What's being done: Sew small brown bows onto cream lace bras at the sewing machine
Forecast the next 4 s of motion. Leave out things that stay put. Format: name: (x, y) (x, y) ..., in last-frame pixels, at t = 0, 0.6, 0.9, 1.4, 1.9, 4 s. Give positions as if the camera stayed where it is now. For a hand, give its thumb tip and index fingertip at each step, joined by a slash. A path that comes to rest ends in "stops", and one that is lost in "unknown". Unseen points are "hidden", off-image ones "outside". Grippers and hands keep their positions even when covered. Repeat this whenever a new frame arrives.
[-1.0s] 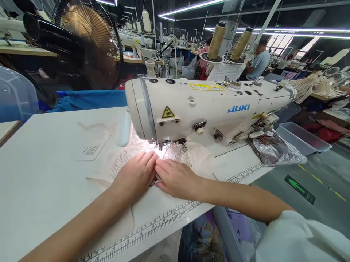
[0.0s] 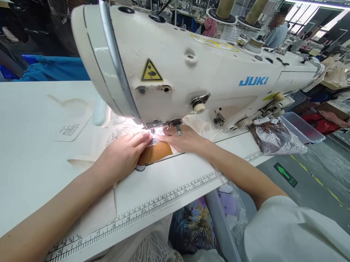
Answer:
right hand: (169, 137)/(161, 139) (168, 140)/(163, 141) (168, 140)/(163, 141) (168, 139)/(163, 140) (168, 138)/(164, 141) (265, 138)/(259, 138)

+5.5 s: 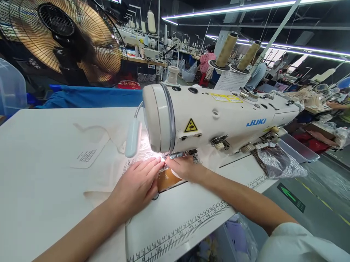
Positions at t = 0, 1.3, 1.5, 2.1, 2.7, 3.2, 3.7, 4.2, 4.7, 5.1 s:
small brown bow: (165, 161) (168, 163) (168, 163) (174, 160) stops

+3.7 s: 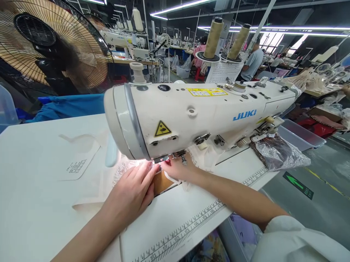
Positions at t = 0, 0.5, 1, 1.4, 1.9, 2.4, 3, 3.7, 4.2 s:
right hand: (164, 159)/(167, 165) (166, 159)/(167, 164) (166, 159)/(166, 163) (165, 159)/(161, 159) (163, 160)/(162, 162) (164, 159)/(161, 157) (165, 159)/(162, 160) (163, 158)/(167, 165) (166, 158)/(168, 163)

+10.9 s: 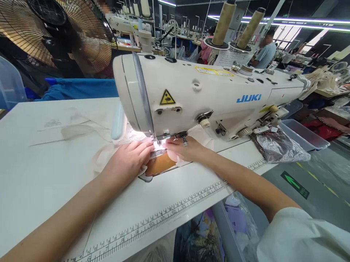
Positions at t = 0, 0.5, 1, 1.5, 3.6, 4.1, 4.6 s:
cream lace bra: (152, 143) (154, 142) (156, 144) (157, 144) hidden hidden (172, 145)
small brown bow: hidden hidden hidden hidden hidden (270, 130) (255, 158)
left hand: (143, 155)/(152, 150) (145, 159)/(157, 147) (142, 164)/(157, 149) (145, 161)/(158, 149) unknown

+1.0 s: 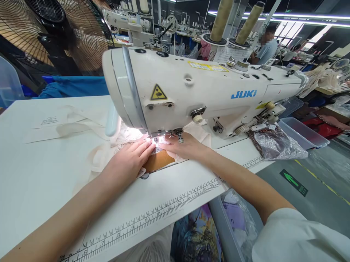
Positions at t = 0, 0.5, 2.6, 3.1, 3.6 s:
cream lace bra: (152, 142) (153, 141) hidden hidden (169, 142)
small brown bow: hidden hidden hidden (267, 127) (250, 154)
right hand: (168, 145)/(162, 147) (171, 143)/(164, 146) (269, 133)/(264, 130) (272, 130)/(267, 131) (259, 146)/(257, 149)

